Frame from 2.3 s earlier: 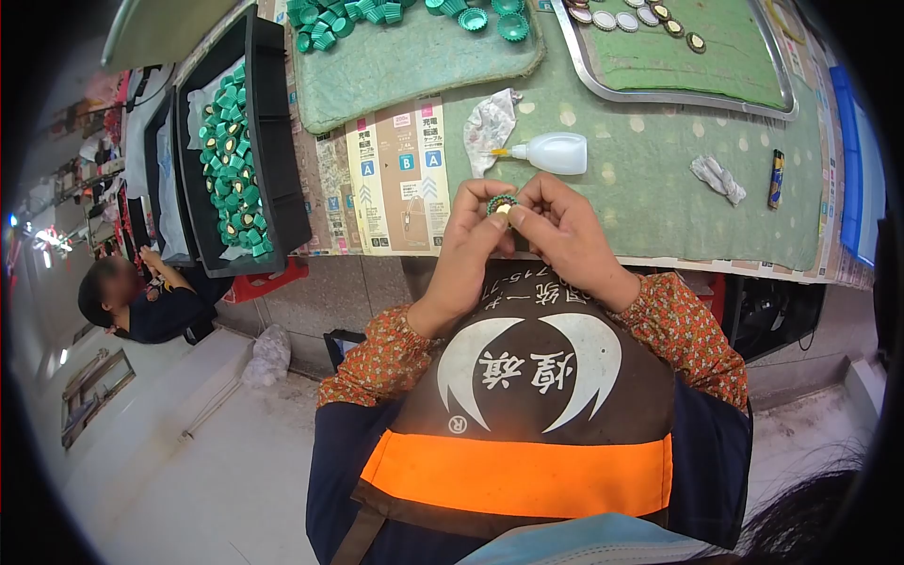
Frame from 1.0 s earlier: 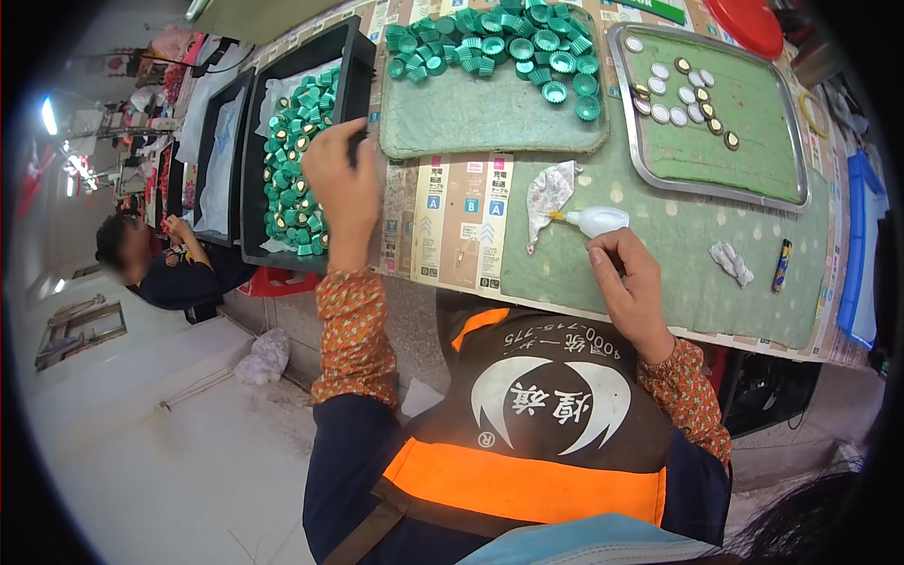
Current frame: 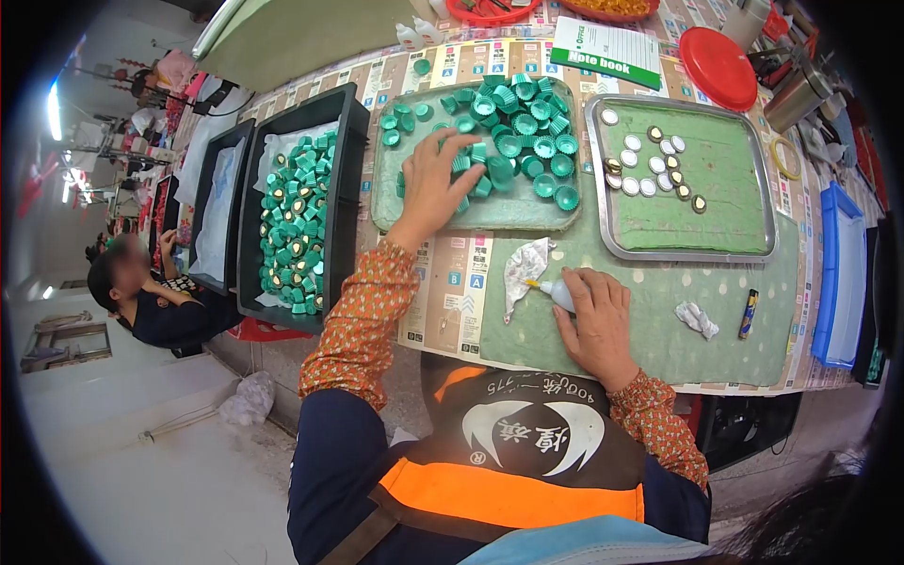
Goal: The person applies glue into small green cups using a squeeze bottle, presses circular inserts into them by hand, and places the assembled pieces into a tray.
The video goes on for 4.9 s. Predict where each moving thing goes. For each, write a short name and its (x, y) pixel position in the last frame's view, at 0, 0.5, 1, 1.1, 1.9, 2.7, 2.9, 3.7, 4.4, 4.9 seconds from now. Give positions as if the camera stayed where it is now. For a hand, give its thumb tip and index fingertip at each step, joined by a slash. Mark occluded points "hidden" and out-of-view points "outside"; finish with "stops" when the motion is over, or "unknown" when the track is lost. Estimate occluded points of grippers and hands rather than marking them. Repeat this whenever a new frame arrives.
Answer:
squeeze glue bottle with yellow tip: (562, 294) (564, 296) (566, 292) (564, 290) (566, 292) (585, 295) (566, 301) (567, 320) (583, 348) (570, 366)
green fluted cup: (421, 66) (421, 66) hidden hidden hidden hidden (519, 342) (531, 344) (509, 314) (519, 329)
left hand: (480, 172)/(474, 140) (416, 74)/(419, 68) (427, 69)/(422, 62) (426, 68)/(421, 63) (521, 113)/(516, 107) (506, 309)/(499, 292) (530, 346)/(522, 322) (532, 349)/(546, 322) (490, 310)/(521, 297) (498, 320)/(530, 307)
right hand: (563, 310)/(569, 270) (566, 311)/(571, 272) (569, 303)/(575, 267) (569, 303)/(575, 267) (572, 305)/(574, 269) (565, 305)/(579, 288) (542, 320)/(557, 300) (545, 335)/(559, 315) (564, 358)/(576, 322) (549, 377)/(561, 350)

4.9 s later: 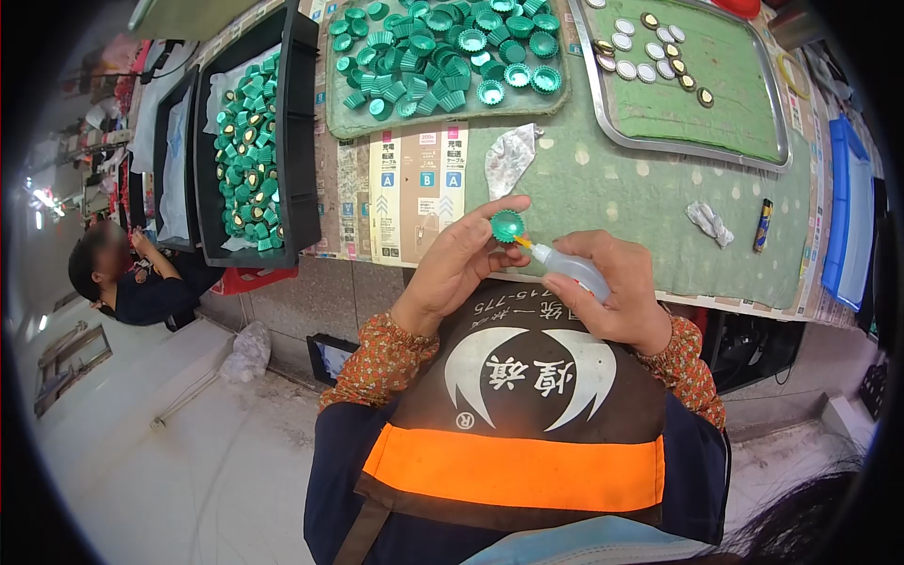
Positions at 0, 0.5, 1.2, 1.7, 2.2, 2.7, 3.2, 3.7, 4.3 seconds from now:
squeeze glue bottle with yellow tip: (575, 271) (568, 275) (588, 235) (558, 255) (554, 257) (571, 197) (568, 188) stops
green fluted cup: (507, 226) (510, 231) (483, 219) (490, 226) (489, 228) (481, 222) (475, 211) (476, 216) (499, 223)
round brown and gold insert: (647, 72) (647, 72) (647, 72) (647, 72) (647, 72) (647, 72) (647, 72) (648, 93) (633, 196)
left hand: (481, 218)/(519, 202) (486, 222)/(522, 210) (463, 220)/(484, 208) (475, 226)/(487, 218) (486, 240)/(480, 216) (488, 242)/(486, 197) (482, 229)/(477, 186) (454, 211)/(477, 190) (482, 221)/(496, 202)
right hand: (550, 285)/(563, 250) (546, 285)/(555, 253) (569, 237)/(580, 213) (540, 265)/(552, 234) (538, 266)/(548, 236) (570, 198)/(571, 180) (639, 126)/(644, 108) (661, 96)/(656, 88) (656, 202)/(651, 183)

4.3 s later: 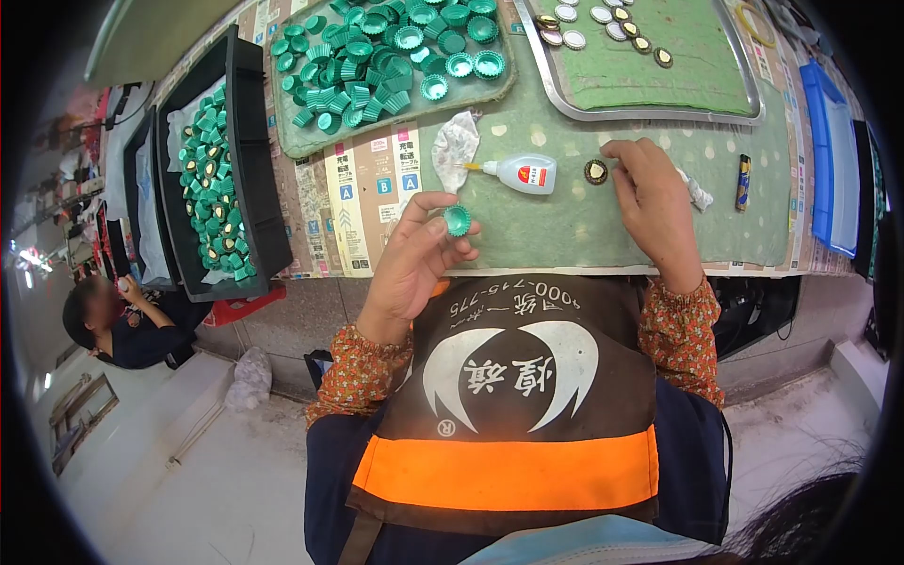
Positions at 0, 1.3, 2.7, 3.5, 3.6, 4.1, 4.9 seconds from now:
green fluted cup: (456, 220) (462, 231) (465, 238) (466, 240) (466, 242) (475, 248) (381, 211)
round brown and gold insert: (596, 171) (480, 236) (474, 241) (477, 251) (476, 251) (479, 257) (277, 223)
left hand: (438, 221)/(451, 199) (446, 227)/(477, 207) (453, 233)/(484, 214) (469, 252)/(473, 228) (472, 247)/(472, 230) (474, 254)/(474, 237) (384, 214)/(383, 198)
right hand: (621, 174)/(613, 154) (493, 256)/(485, 215) (488, 262)/(479, 226) (485, 268)/(489, 248) (486, 265)/(489, 244) (487, 260)/(496, 247) (507, 223)/(505, 222)

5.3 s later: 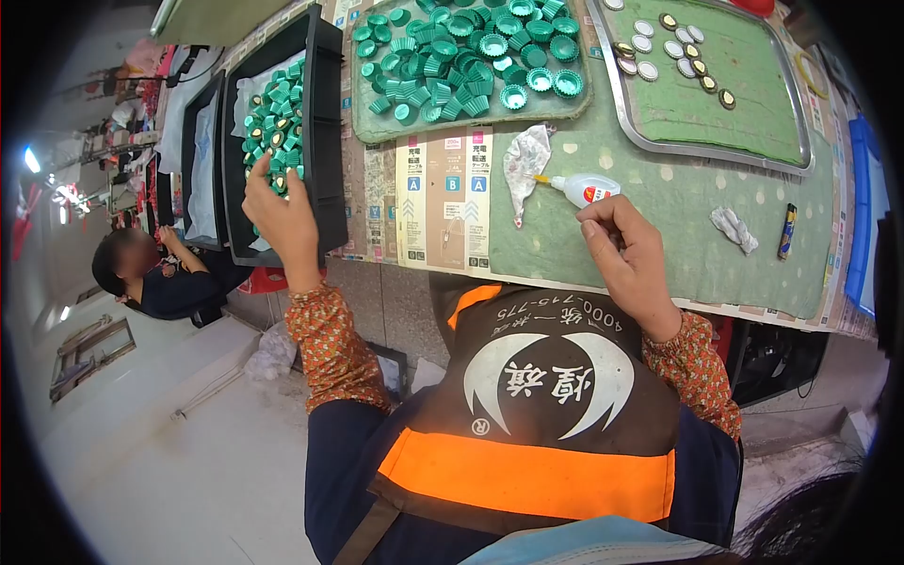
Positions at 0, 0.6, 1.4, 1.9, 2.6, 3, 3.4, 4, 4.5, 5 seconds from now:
squeeze glue bottle with yellow tip: (589, 191) (582, 194) (582, 226) (599, 259) (584, 286) (581, 285) (606, 244) (573, 203) stops
green fluted cup: hidden (432, 116) (553, 245) (527, 229) (532, 238) (531, 240) (510, 233) (488, 227) (497, 221) (503, 221)
left hand: (289, 171)/(272, 161) (454, 110)/(445, 98) (543, 245)/(553, 226) (516, 238)/(537, 207) (525, 254)/(536, 216) (524, 254)/(536, 221) (507, 242)/(513, 221) (495, 249)/(484, 215) (501, 239)/(494, 205) (496, 232)/(509, 199)
right hand: (589, 229)/(589, 223) (588, 212)/(586, 177) (563, 235)/(578, 203) (580, 272)/(593, 224) (563, 295)/(578, 266) (560, 293)/(576, 266) (587, 246)/(599, 227) (573, 208)/(578, 185) (640, 150)/(645, 131) (664, 81)/(662, 71)

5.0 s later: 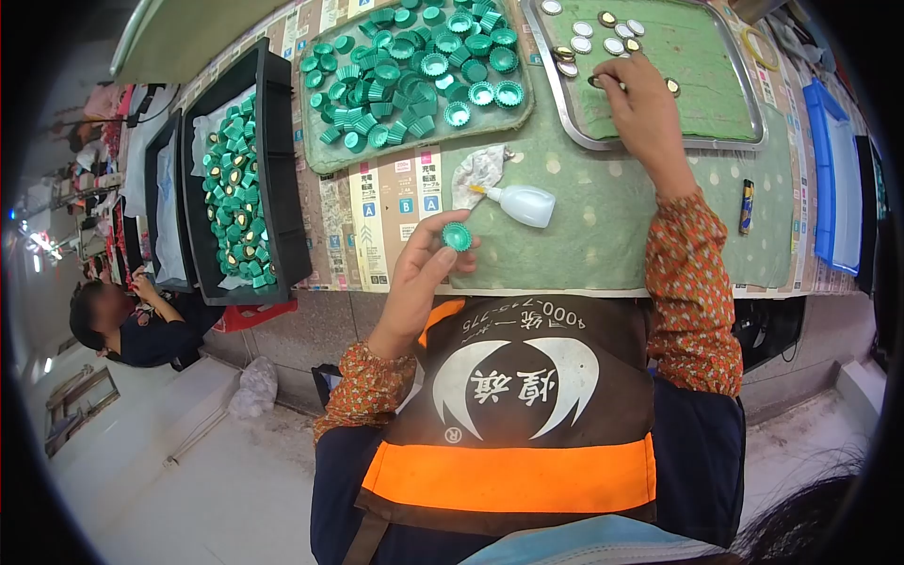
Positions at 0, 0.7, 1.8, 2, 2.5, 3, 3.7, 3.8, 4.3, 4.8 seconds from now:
green fluted cup: (456, 237) (470, 240) (477, 250) (484, 253) (489, 262) (490, 265) (493, 270) (494, 271) stops
round brown and gold insert: (597, 82) (600, 214) (598, 222) (561, 244) (502, 265) (505, 272) (504, 275) stops
left hand: (450, 249)/(460, 215) (460, 247)/(474, 216) (464, 257)/(482, 227) (472, 265)/(487, 230) (485, 271)/(499, 244) (487, 277)/(498, 245) (493, 281)/(506, 251) (494, 282)/(507, 252) (498, 280)/(500, 261) (499, 282)/(498, 261)
right hand: (604, 79)/(601, 70) (619, 212)/(605, 196) (605, 233)/(607, 211) (565, 263)/(570, 236) (511, 282)/(509, 253) (516, 289)/(515, 261) (517, 293)/(515, 267) (518, 295)/(516, 269) (513, 297)/(513, 272) (513, 286)/(523, 271)

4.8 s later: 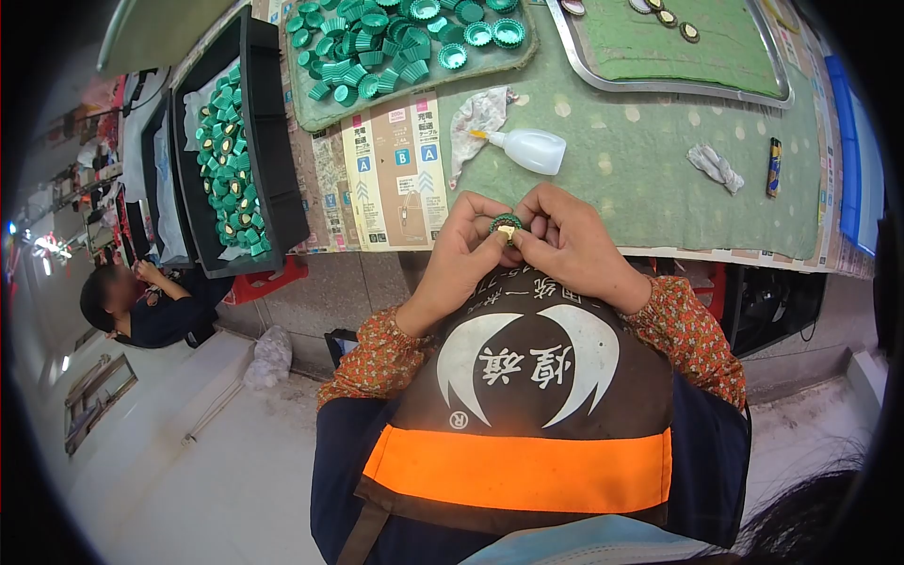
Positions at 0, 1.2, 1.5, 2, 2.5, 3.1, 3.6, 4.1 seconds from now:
squeeze glue bottle with yellow tip: (533, 150) (520, 150) (516, 147) (535, 145) (531, 172) (548, 182) (556, 237) (552, 243)
green fluted cup: hidden hidden (309, 103) (467, 167) (509, 202) (485, 192) (482, 197) (487, 203)
left hand: (504, 235)/(503, 213) (303, 112)/(291, 98) (324, 96)/(311, 92) (455, 189)/(459, 175) (507, 225)/(498, 185) (469, 202)/(492, 169) (468, 204)/(493, 167) (472, 209)/(496, 173)
right hand: (519, 240)/(531, 224) (550, 171)/(544, 135) (539, 170)/(527, 128) (509, 166)/(524, 149) (518, 189)/(529, 161) (537, 205)/(539, 164) (536, 250)/(538, 207) (529, 252)/(528, 211)

